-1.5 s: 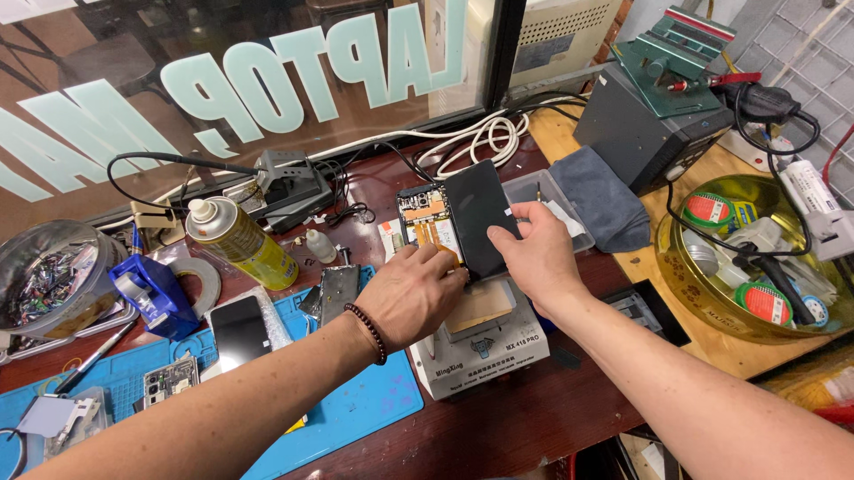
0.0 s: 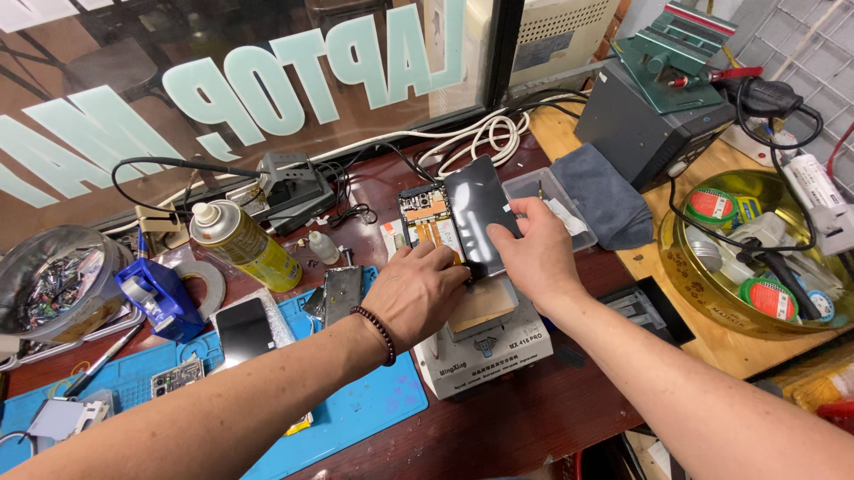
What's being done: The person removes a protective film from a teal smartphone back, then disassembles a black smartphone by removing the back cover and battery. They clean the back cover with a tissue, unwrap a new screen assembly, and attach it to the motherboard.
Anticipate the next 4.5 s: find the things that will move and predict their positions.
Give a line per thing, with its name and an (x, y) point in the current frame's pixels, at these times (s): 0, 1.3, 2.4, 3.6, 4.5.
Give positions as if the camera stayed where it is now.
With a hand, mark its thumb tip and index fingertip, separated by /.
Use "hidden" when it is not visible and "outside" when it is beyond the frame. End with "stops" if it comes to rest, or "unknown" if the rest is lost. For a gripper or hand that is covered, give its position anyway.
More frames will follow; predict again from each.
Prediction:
black phone screen assembly: (480, 217) (492, 178) (478, 215) stops
left hand: (460, 291)/(462, 278) (473, 237)/(477, 230) (444, 265)/(445, 263) (455, 287)/(452, 265) (458, 290)/(464, 273)
right hand: (491, 227)/(505, 208) (510, 200)/(493, 197) (495, 219)/(499, 206) (498, 226)/(507, 211) (496, 226)/(507, 212)

